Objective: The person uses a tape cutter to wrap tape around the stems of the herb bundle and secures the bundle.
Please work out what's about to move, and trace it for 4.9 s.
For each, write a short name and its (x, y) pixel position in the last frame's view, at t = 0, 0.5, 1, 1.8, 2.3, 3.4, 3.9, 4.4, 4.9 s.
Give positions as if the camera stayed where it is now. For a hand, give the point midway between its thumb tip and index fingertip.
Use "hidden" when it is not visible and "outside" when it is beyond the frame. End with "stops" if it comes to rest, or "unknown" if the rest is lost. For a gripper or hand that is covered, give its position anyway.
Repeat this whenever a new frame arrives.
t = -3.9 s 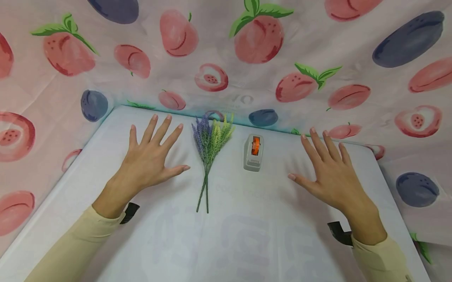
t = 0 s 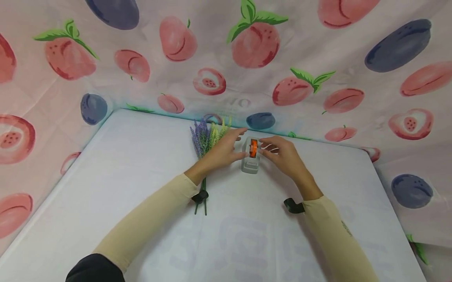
left hand: (249, 141) (255, 144) (259, 149) stops
right hand: (260, 146) (256, 147) (257, 148) (258, 147) (259, 151) (258, 147) (258, 156) stops

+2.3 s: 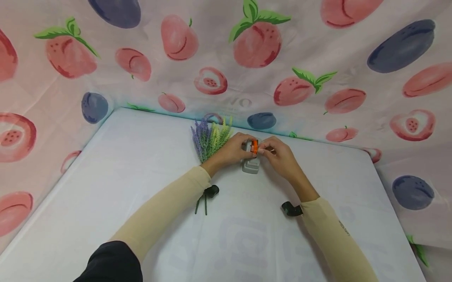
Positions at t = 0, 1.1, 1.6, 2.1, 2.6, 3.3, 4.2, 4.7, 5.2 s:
right hand: (259, 151) (258, 147) (259, 156) (260, 158) (260, 159) (259, 155) (258, 157) stops

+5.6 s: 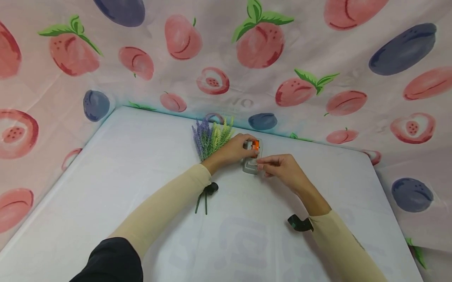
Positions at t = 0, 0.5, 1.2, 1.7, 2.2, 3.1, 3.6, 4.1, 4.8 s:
strip of clear tape: (255, 159) (255, 162) (254, 165) (253, 169) (253, 174) (252, 179) stops
left hand: (259, 146) (259, 146) (259, 146) (259, 146) (259, 146) (259, 146) (259, 146) (258, 146) (232, 145)
right hand: (258, 165) (258, 171) (257, 176) (257, 182) (258, 182) (253, 194) (253, 196) (252, 199) (250, 200)

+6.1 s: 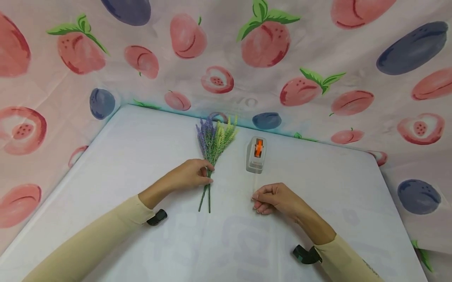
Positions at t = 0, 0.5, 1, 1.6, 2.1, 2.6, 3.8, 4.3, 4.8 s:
purple and yellow-green herb bundle: (212, 154) (212, 154) (212, 152) (213, 153) (215, 154) (227, 153) (266, 155) (277, 157) (282, 161)
left hand: (215, 176) (216, 178) (214, 171) (206, 164) (213, 176) (221, 179) (241, 172) (244, 167) (247, 166)

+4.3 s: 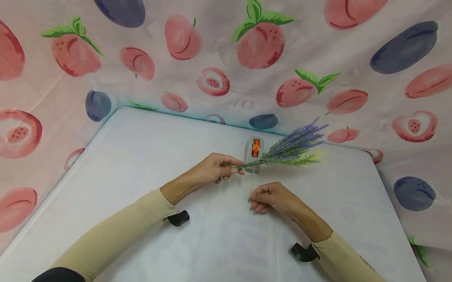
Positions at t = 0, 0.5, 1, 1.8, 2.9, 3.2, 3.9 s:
purple and yellow-green herb bundle: (273, 157) (277, 161) (278, 164) (279, 168) stops

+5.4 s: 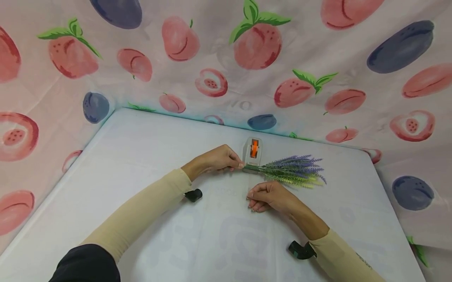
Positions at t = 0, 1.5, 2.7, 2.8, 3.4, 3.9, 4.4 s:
purple and yellow-green herb bundle: (275, 171) (274, 174) (277, 169) (277, 169) (278, 145) (280, 127) (283, 121)
strip of clear tape: (249, 182) (250, 183) (256, 183) (256, 183) (259, 172) (264, 160) (266, 154)
left hand: (244, 168) (242, 171) (253, 174) (253, 173) (252, 161) (249, 151) (253, 151)
right hand: (249, 197) (249, 197) (260, 193) (260, 192) (267, 180) (273, 171) (276, 164)

